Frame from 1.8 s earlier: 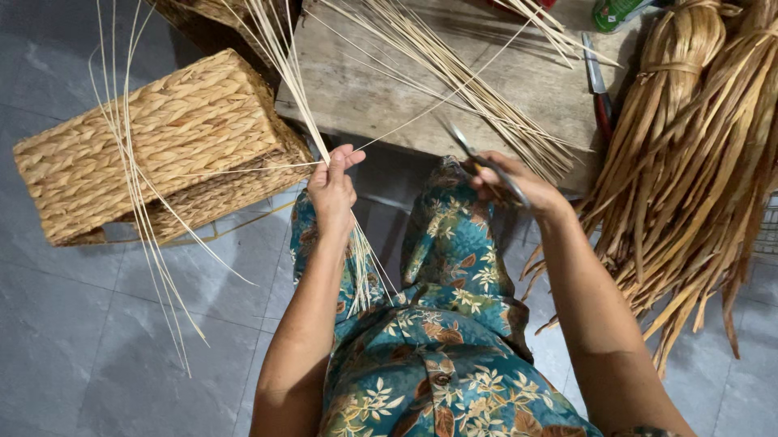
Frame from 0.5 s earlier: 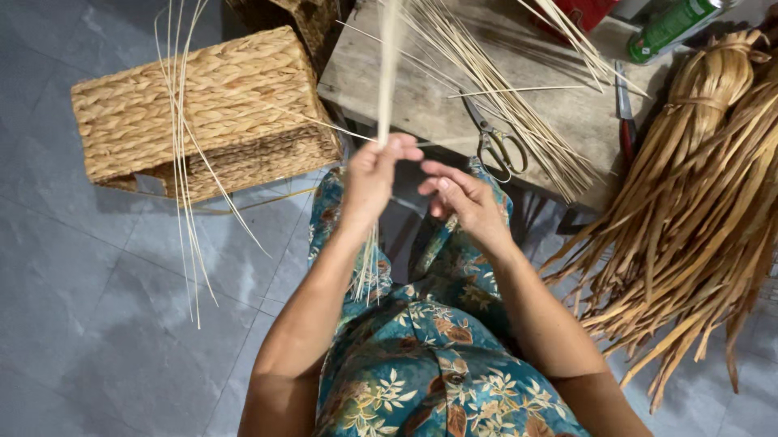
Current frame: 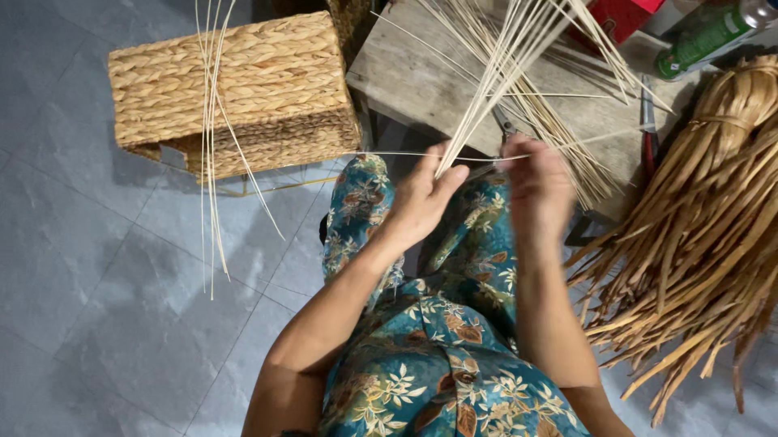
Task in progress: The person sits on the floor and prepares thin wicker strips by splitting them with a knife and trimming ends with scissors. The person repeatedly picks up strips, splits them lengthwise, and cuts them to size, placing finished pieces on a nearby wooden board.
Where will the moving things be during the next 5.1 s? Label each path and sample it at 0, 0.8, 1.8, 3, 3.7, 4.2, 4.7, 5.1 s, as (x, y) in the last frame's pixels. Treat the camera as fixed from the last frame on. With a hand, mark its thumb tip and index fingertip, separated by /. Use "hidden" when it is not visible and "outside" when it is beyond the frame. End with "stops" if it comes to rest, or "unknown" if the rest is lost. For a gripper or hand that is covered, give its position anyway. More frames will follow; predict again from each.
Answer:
bundle of thin pale wicker strips: (447, 160) (456, 177) (447, 177) (452, 167) (446, 156) (453, 164) (436, 160) (469, 162)
thin flexible wicker tying strip: (474, 159) (422, 177) (444, 186) (452, 195) (453, 176) (471, 183) (446, 187) (472, 178)
left hand: (456, 168)/(453, 149) (442, 191)/(440, 159) (442, 190)/(449, 161) (443, 178)/(442, 171) (443, 168)/(444, 160) (450, 177)/(452, 166) (436, 169)/(435, 160) (468, 172)/(468, 158)
right hand: (547, 157)/(533, 153) (463, 177)/(453, 173) (448, 183)/(444, 183) (458, 174)/(459, 183) (468, 177)/(463, 188) (484, 169)/(477, 175) (454, 185)/(473, 151) (474, 192)/(480, 164)

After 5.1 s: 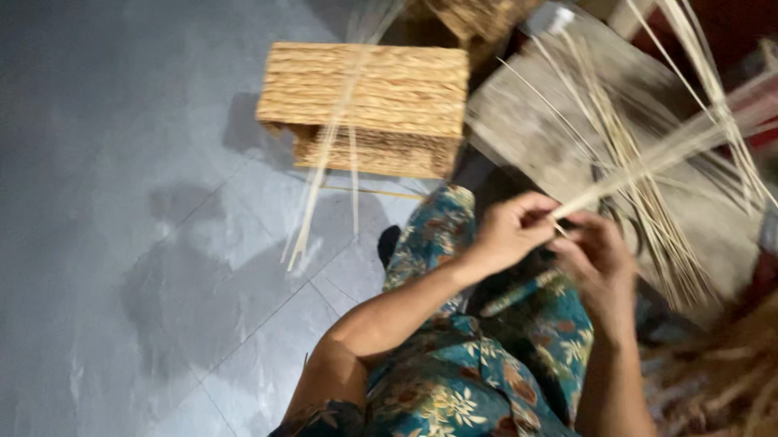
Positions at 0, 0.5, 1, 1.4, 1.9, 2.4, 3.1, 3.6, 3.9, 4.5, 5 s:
metal scissors: (611, 200) (611, 200) (611, 200) (611, 200) (611, 200) (611, 200) (611, 200) (616, 206) (638, 212) outside outside
bundle of thin pale wicker strips: (562, 212) (568, 226) (564, 220) (583, 239) (579, 190) (697, 267) outside outside stops
left hand: (555, 222)/(560, 209) (567, 235)/(571, 224) (559, 228)/(564, 214) (573, 251)/(579, 233) (577, 203)/(582, 204) (565, 233)/(580, 209) (477, 236)/(484, 232) (473, 237)/(481, 233) (473, 237)/(480, 234) (481, 239)/(488, 236) (481, 239)/(487, 236)
right hand: (559, 242)/(573, 217) (605, 238)/(599, 257) (580, 249)/(574, 243) (587, 234)/(579, 233) (547, 246)/(539, 229) (667, 284)/(649, 273) outside (590, 238)/(602, 223) (594, 248)/(610, 234) (682, 316)/(702, 303) (726, 264)/(733, 252)

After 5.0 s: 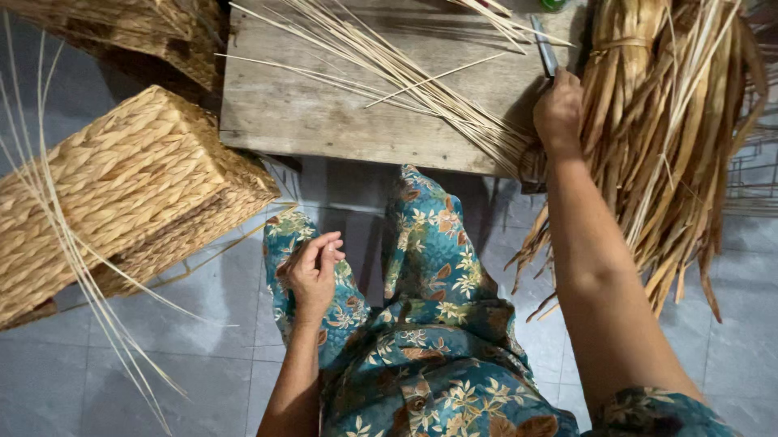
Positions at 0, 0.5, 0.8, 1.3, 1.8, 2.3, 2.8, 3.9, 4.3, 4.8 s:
knife with red and black handle: (551, 67) (545, 81) (511, 76) (446, 67) (481, 65) (465, 70) (447, 76) (438, 75) (446, 70) (440, 75)
left hand: (330, 242)/(334, 234) (330, 243)/(334, 234) (332, 241)/(336, 233) (328, 241)/(333, 232) (329, 240)/(333, 232) (330, 240)/(334, 231) (330, 239)/(335, 229) (335, 237)/(340, 228) (334, 237)/(338, 227) (347, 111)/(341, 97)
right hand: (557, 81)/(556, 65) (553, 92)/(557, 86) (525, 77)/(511, 69) (454, 79)/(455, 72) (479, 79)/(487, 70) (443, 100)/(451, 96) (450, 93)/(447, 89) (438, 89)/(445, 84) (445, 86)/(452, 81) (440, 98)/(444, 93)

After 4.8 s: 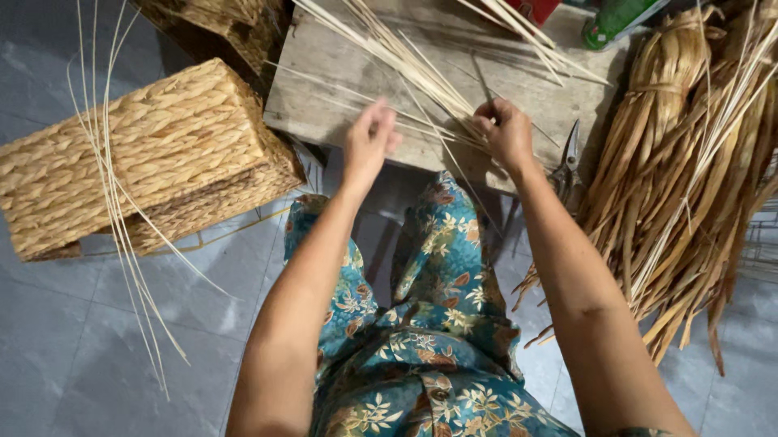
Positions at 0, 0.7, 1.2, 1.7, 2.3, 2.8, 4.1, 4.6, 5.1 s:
knife with red and black handle: (489, 97) (503, 93) (488, 177) (652, 225) (453, 241) (505, 260) (401, 329) (396, 331) (394, 333)
long pale wicker strip: (389, 58) (298, 34) (220, 137) (396, 197) (399, 281) (320, 324) (370, 287) stops
left hand: (390, 119)/(386, 105) (187, 3)/outside (161, 130)/(159, 113) (315, 241)/(322, 236) (396, 269)/(406, 257) (448, 306)/(454, 296) (363, 295)/(357, 280) stops
right hand: (477, 120)/(481, 117) (491, 108)/(492, 105) (459, 177)/(454, 180) (612, 217)/(609, 222) (415, 255)/(414, 254) (510, 206)/(484, 194) (399, 316)/(387, 267) (392, 316)/(382, 271) (389, 319)/(381, 272)

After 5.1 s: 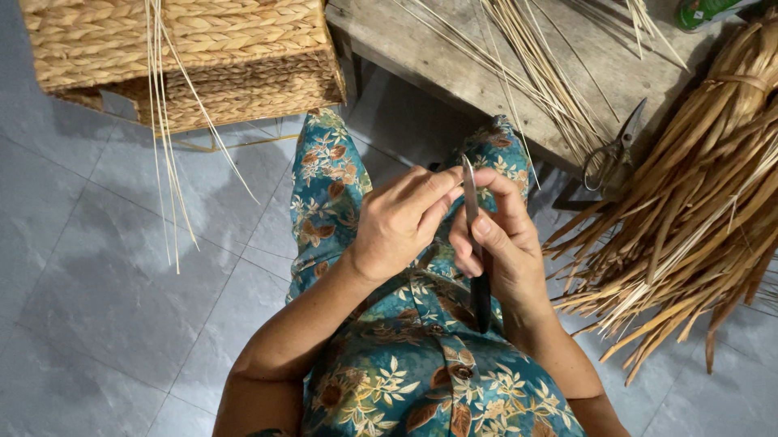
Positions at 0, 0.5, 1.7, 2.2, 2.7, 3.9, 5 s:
knife with red and black handle: (475, 237) (477, 236) (471, 233) (477, 233) (474, 235) (465, 236) (465, 223)
long pale wicker strip: (461, 186) (461, 185) (451, 181) (457, 179) (453, 176) (450, 177) (446, 168)
left hand: (452, 194)/(459, 171) (455, 192)/(460, 170) (448, 185)/(452, 173) (455, 187)/(454, 170) (451, 181)/(447, 168) (441, 176)/(443, 169) (436, 171)/(438, 163)
right hand: (481, 218)/(474, 176) (481, 217)/(474, 176) (472, 206)/(464, 173) (485, 213)/(466, 170) (484, 216)/(465, 169) (464, 210)/(459, 168) (465, 197)/(454, 164)

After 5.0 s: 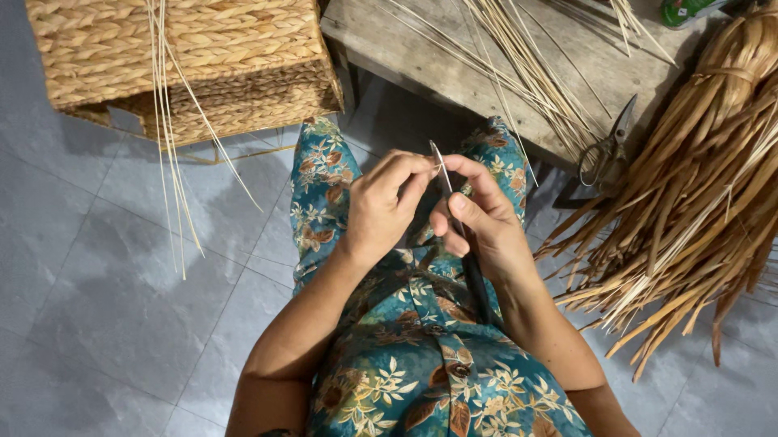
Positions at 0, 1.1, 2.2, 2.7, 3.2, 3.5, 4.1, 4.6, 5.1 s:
knife with red and black handle: (458, 221) hidden (466, 219) (490, 187) (484, 217) (465, 252) (451, 251) (439, 234) (437, 237)
long pale wicker strip: (438, 168) (364, 137) (448, 130) (485, 118) (421, 159) (365, 163) (409, 177) (403, 171) (414, 162)
left hand: (428, 170)/(429, 162) (259, 60)/(265, 70) (448, 327)/(454, 315) (428, 244)/(441, 213) (412, 226)/(411, 211) (379, 230)/(376, 225) (420, 227)/(423, 213) (402, 200)/(406, 186) (396, 189)/(397, 173)
right hand: (457, 195)/(445, 163) (432, 199)/(427, 189) (445, 192)/(439, 208) (477, 152)/(467, 168) (489, 195)/(443, 182) (478, 269)/(446, 217) (463, 253)/(427, 206) (448, 230)/(417, 186) (439, 218)/(415, 177)

